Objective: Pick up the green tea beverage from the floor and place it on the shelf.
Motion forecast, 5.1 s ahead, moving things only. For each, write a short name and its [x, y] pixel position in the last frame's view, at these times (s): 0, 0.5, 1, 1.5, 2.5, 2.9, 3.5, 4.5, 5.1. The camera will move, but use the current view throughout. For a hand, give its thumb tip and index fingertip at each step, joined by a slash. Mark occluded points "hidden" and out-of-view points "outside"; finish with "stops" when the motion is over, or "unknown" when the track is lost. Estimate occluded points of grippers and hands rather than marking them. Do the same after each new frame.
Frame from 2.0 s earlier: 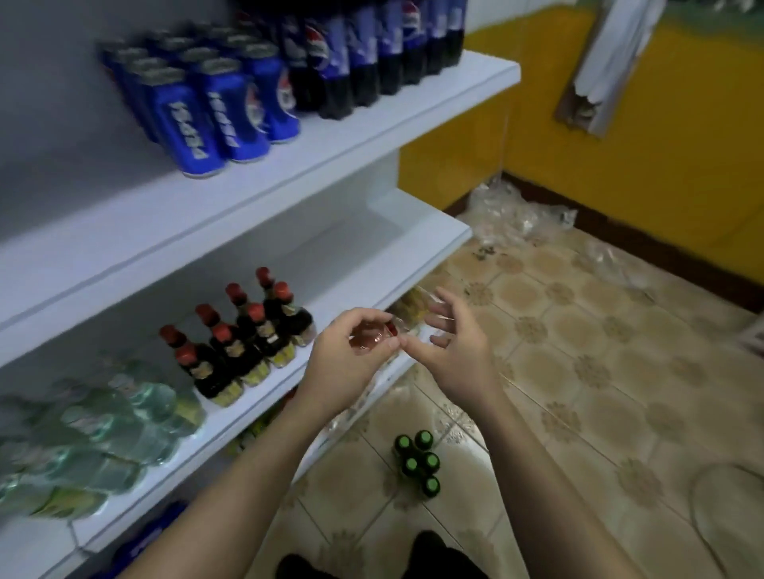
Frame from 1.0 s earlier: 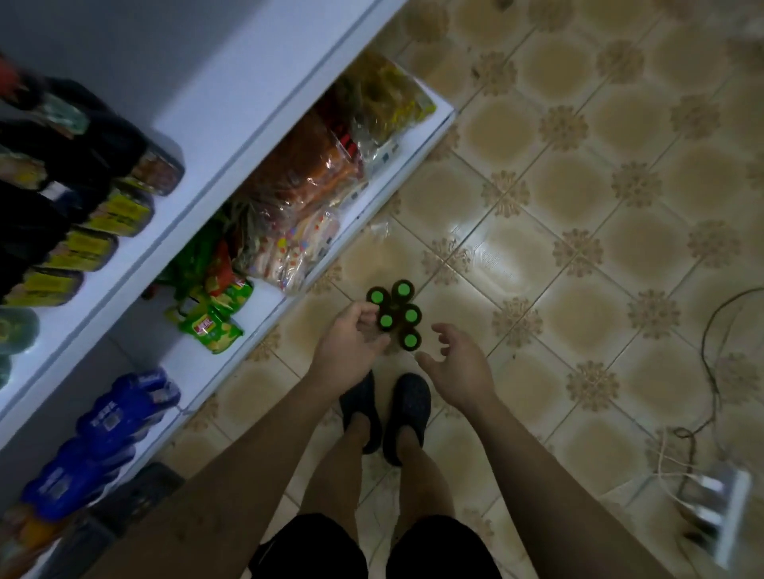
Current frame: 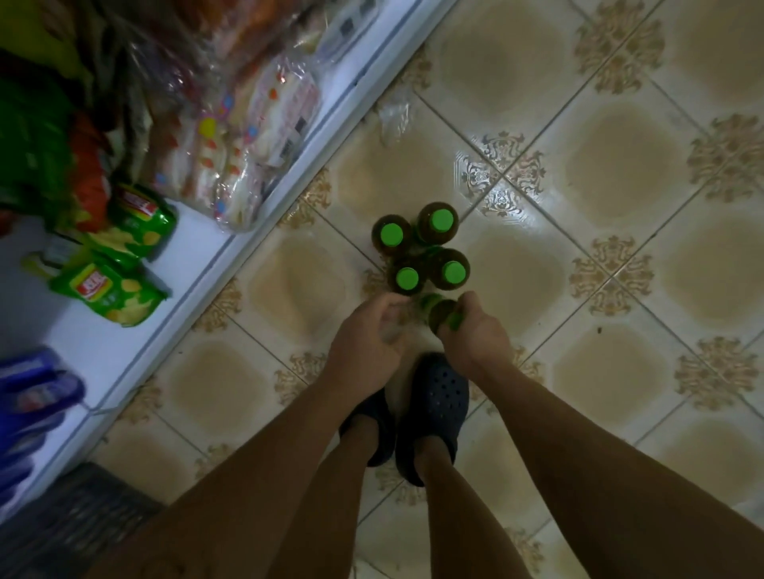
green tea bottle with green cap: [439, 314] [515, 419] hidden hidden hidden hidden hidden hidden hidden
left hand: [406, 340]/[410, 302] [448, 513]/[431, 307] unknown
right hand: [446, 323]/[458, 312] [702, 432]/[611, 333] unknown

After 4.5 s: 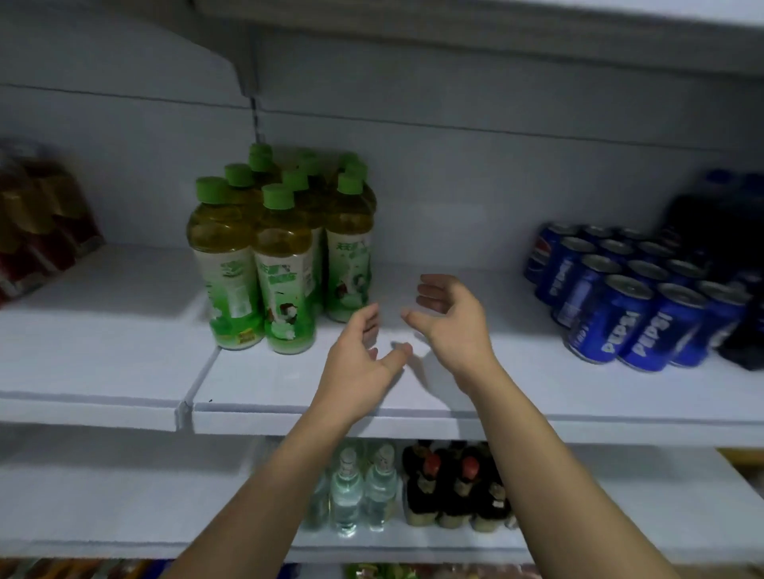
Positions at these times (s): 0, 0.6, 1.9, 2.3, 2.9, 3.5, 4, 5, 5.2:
green tea bottle with green cap: outside outside outside outside outside outside outside [663, 482] [518, 356]
left hand: [410, 344]/[380, 303] [646, 548]/[662, 546] outside outside outside outside outside [689, 558]/[630, 498] [535, 431]/[486, 367]
right hand: [401, 312]/[420, 279] [643, 537]/[684, 499] outside outside outside outside outside [647, 547]/[633, 458] [494, 409]/[502, 352]

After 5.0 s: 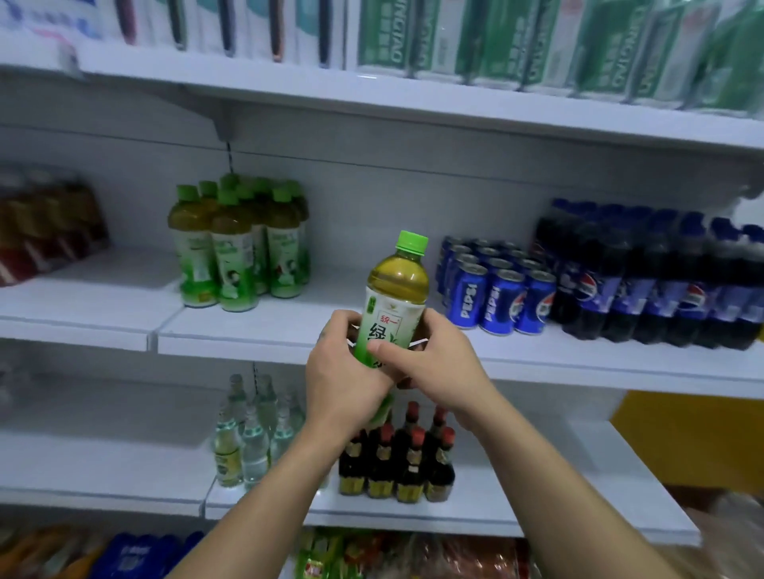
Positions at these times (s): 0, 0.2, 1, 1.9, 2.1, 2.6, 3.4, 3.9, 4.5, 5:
green tea bottle with green cap: [390, 322] [340, 273] [275, 256] stops
left hand: [404, 364]/[373, 330] [348, 316]/[321, 279] [252, 276]/[219, 245] [340, 354]/[327, 325] [428, 426]/[418, 395] outside outside outside outside outside
right hand: [369, 345]/[386, 319] [318, 297]/[336, 275] [264, 266]/[283, 249] [344, 351]/[370, 317] [428, 428]/[457, 392] outside outside outside outside outside

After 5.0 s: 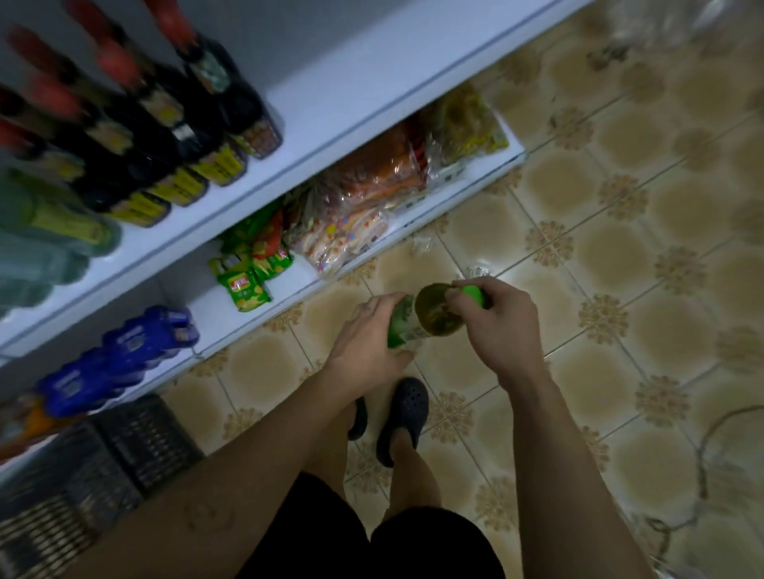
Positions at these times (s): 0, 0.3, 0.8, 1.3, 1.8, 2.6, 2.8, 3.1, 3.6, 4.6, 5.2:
green tea bottle with green cap: [430, 314] [457, 343] hidden hidden hidden hidden hidden hidden hidden hidden hidden
left hand: [414, 351]/[404, 294] [431, 381]/[407, 290] [292, 446]/[105, 246] unknown
right hand: [453, 290]/[450, 289] [516, 276]/[503, 285] unknown

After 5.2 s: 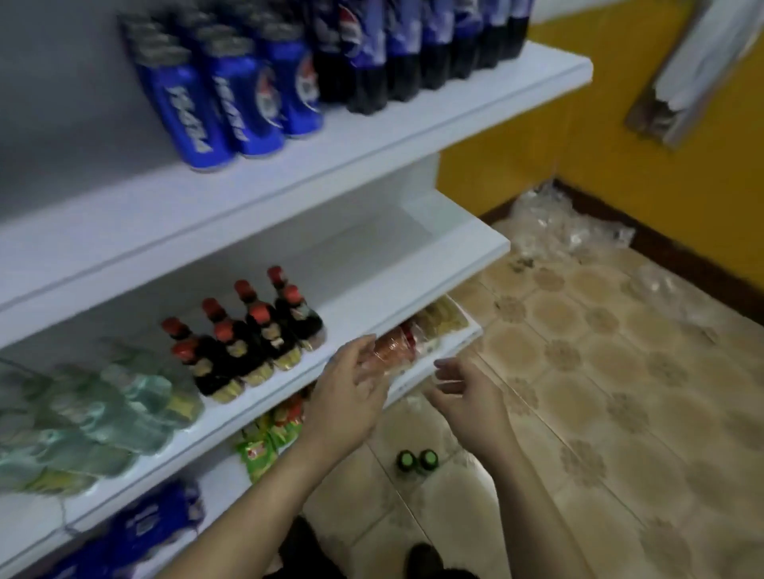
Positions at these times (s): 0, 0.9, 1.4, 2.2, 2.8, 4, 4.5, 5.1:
green tea bottle with green cap: [406, 461] [406, 461] [411, 458] [420, 424] [453, 377] outside outside outside
left hand: [389, 374]/[377, 334] [424, 469]/[420, 444] [421, 471]/[413, 455] [426, 435]/[427, 427] [474, 367]/[469, 353] outside outside outside
right hand: [424, 389]/[431, 363] [437, 458]/[447, 451] [431, 464]/[440, 462] [421, 446]/[438, 427] [440, 401]/[454, 378] outside outside outside

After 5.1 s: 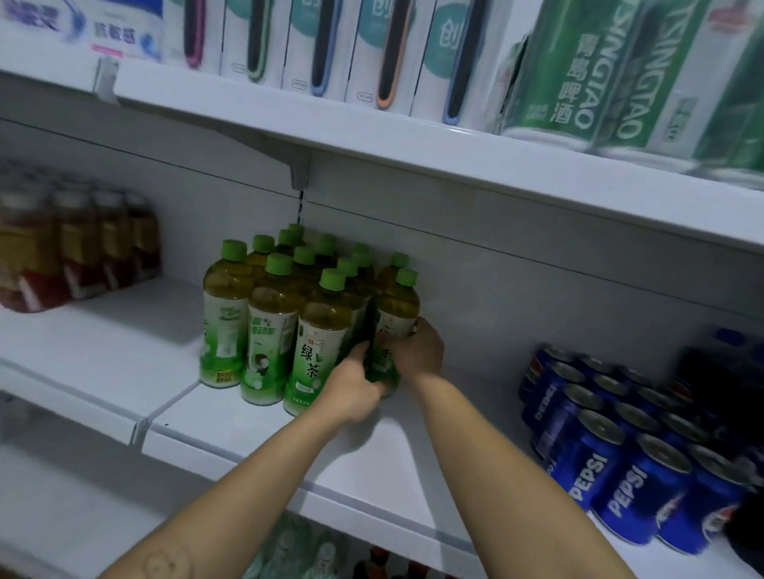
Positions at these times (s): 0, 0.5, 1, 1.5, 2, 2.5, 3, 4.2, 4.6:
green tea bottle with green cap: [393, 328] [387, 320] [386, 318] [388, 314] [386, 317] [386, 317] hidden hidden hidden
left hand: [396, 385]/[377, 343] [398, 367]/[378, 338] [395, 363]/[376, 324] [397, 364]/[375, 322] [398, 402]/[379, 354] [485, 543]/[483, 456] outside outside outside
right hand: [382, 334]/[396, 329] [379, 323]/[394, 316] [372, 321]/[393, 317] [371, 322]/[392, 312] [376, 355]/[409, 332] [493, 548]/[530, 515] outside outside outside

